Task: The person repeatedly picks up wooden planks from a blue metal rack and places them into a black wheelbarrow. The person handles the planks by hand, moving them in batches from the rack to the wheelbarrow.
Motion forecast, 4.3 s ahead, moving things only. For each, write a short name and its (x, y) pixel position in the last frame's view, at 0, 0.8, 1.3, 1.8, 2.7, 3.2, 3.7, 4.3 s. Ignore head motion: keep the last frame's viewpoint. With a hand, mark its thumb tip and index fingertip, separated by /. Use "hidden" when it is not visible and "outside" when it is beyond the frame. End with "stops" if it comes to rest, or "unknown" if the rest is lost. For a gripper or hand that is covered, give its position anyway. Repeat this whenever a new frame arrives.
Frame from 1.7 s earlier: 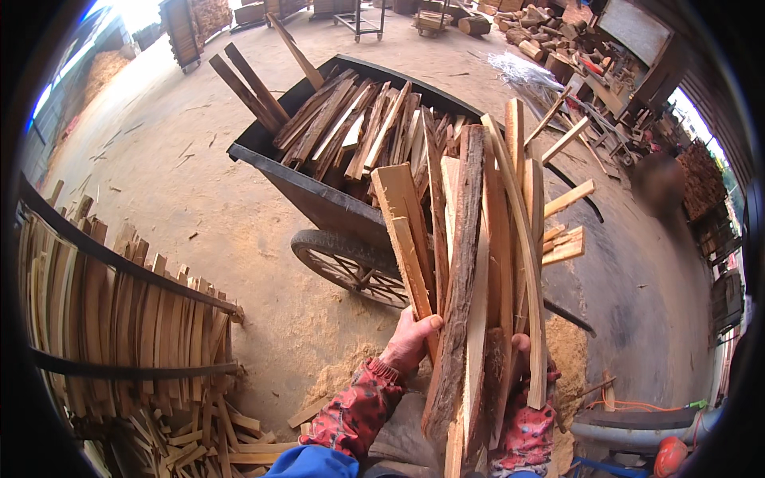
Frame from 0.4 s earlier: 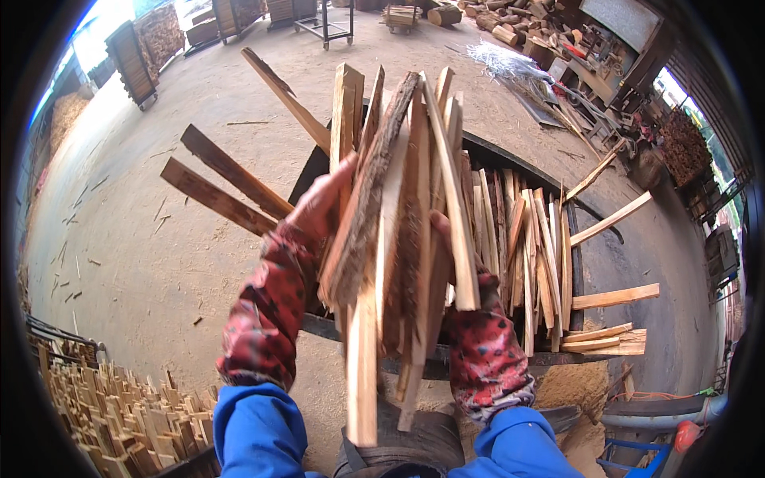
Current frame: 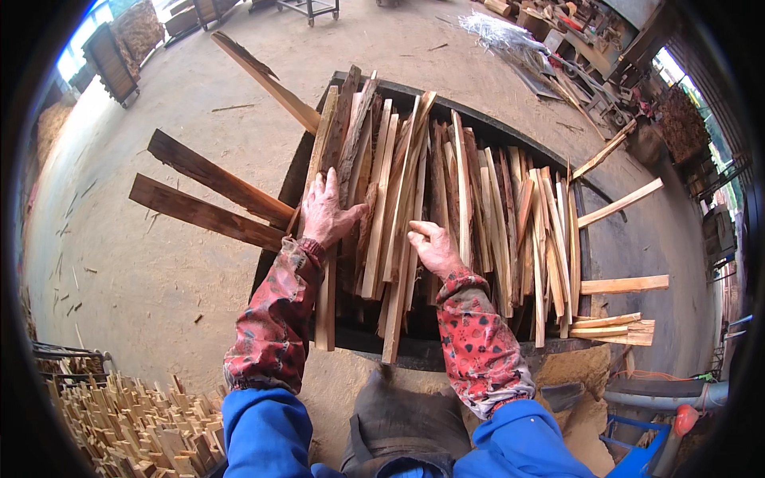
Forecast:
bundle of wood strips: (368, 203) (358, 213) (390, 198) (390, 198) hidden hidden hidden hidden
left hand: (361, 208)/(326, 171) (326, 314)/(318, 295) (366, 362)/(367, 322) (407, 332)/(383, 313) (525, 400)/(522, 396) (552, 412)/(550, 407) (541, 452)/(541, 448) outside/(561, 477)
right hand: (409, 234)/(414, 224) (391, 274)/(396, 267) (376, 302)/(393, 287) (468, 373)/(472, 367) (489, 444)/(480, 450) (488, 465)/(479, 465) outside outside

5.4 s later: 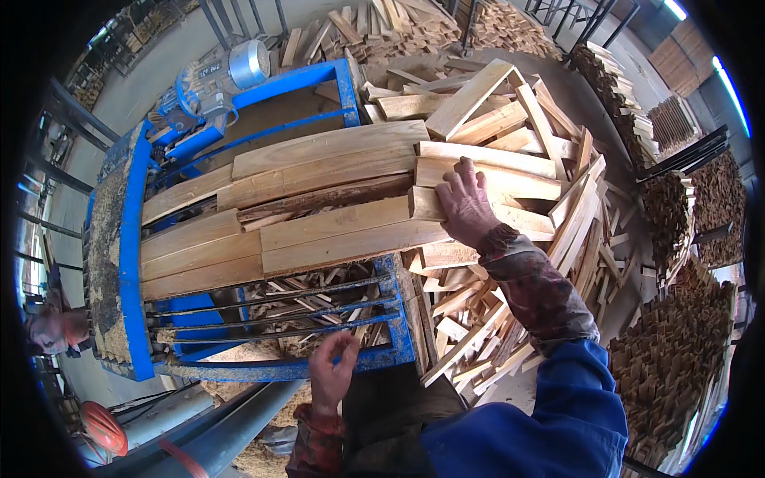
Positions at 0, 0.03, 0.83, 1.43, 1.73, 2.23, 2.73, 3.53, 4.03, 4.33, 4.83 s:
narrow wooden plank: (480, 215) (485, 214) (590, 168) (590, 168) (590, 168) (590, 168) (590, 168) hidden hidden hidden hidden
pair of wide pale planks: (349, 234) (349, 234) (389, 225) (535, 216) (664, 166) hidden hidden hidden hidden hidden hidden
pair of pale planks: (493, 171) (493, 171) (493, 171) (493, 171) (493, 171) (493, 171) (496, 173) (580, 127) hidden hidden hidden
long tapered wood strip: (325, 198) (325, 198) (325, 198) (325, 198) (325, 198) (325, 198) (333, 195) (263, 162) (210, 288) (224, 328) (257, 340)
flat tan plank: (317, 176) (317, 176) (317, 176) (317, 176) (317, 176) (317, 176) (317, 176) (317, 176) (329, 172) (423, 89) hidden
left hand: (355, 348)/(350, 342) (356, 339)/(351, 333) (401, 251)/(397, 196) (512, 264)/(519, 182) (659, 240)/(659, 175) (406, 203)/(392, 172) (387, 211)/(375, 179) (279, 178)/(277, 170) (163, 299)/(161, 288) (167, 323)/(174, 310) (192, 327)/(204, 311)
right hand: (446, 215)/(440, 185) (451, 212)/(447, 184) (499, 255)/(500, 247) (590, 226)/(587, 211) (687, 237)/(699, 232) (450, 209)/(455, 151) (441, 187)/(427, 150) (512, 135)/(515, 102) (416, 166)/(401, 148) (527, 123)/(526, 109) (449, 242)/(446, 219)

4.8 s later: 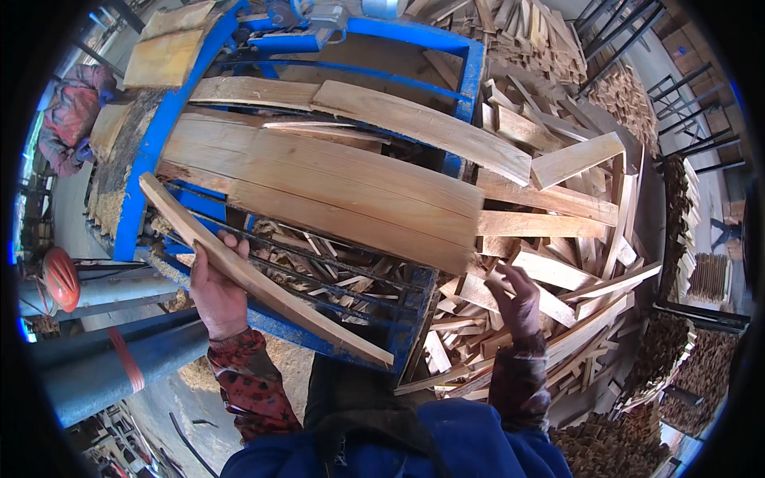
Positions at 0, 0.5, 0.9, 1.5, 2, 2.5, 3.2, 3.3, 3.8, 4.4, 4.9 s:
long tapered wood strip: (257, 282) (283, 312) (269, 310) (245, 275) (248, 301) (261, 325) (248, 317) (255, 310) (241, 299) (225, 317) (215, 319)
pale tapered plank: hidden hidden hidden (266, 129) (266, 129) (424, 147) (470, 127) (445, 142) (264, 279) (251, 297) (245, 302)
left hand: (194, 244)/(215, 231) (242, 286)/(258, 276) (254, 299)/(274, 292) (271, 297)/(284, 293) (267, 300)/(278, 298) (272, 318)/(281, 317) (270, 317)/(280, 314) (270, 312)/(286, 304) (263, 313)/(279, 288) (245, 311)/(247, 296) (243, 315)/(246, 304)
right hand: (491, 286)/(502, 264) (396, 381)/(400, 342) (366, 387)/(359, 359) (310, 376)/(315, 350) (346, 362)/(354, 339) (500, 191)/(513, 188) (588, 234)/(605, 232) (562, 273)/(572, 268) (351, 380)/(362, 359) (321, 264)/(336, 230) (289, 207)/(311, 199)

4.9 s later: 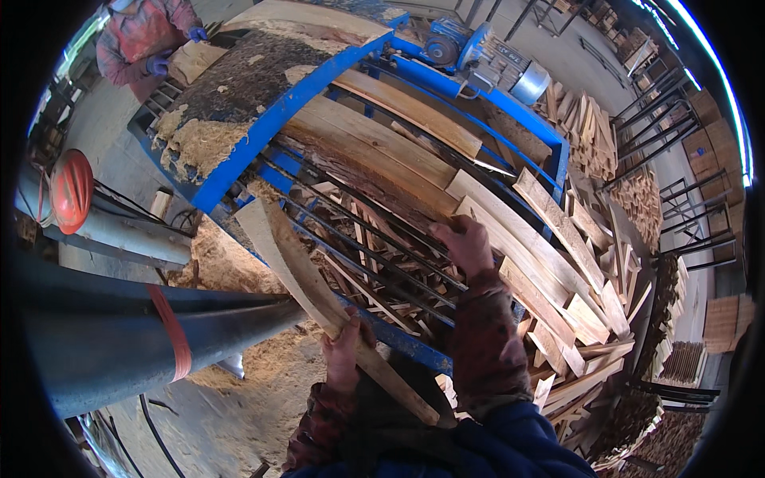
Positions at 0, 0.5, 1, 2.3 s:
long tapered wood strip: (325, 317) (341, 327) (369, 336) (321, 355)
pale tapered plank: (330, 305) (343, 316) (368, 326) (328, 341)
dark bark-covered strip: (371, 185) (407, 246) (360, 337) (309, 351)
left hand: (355, 318)/(353, 308) (346, 317)/(360, 308) (359, 346)/(373, 319) (349, 381)/(340, 359)
right hand: (434, 229)/(446, 228) (494, 313)/(482, 319) (464, 407)/(456, 396) (438, 233)/(452, 221)

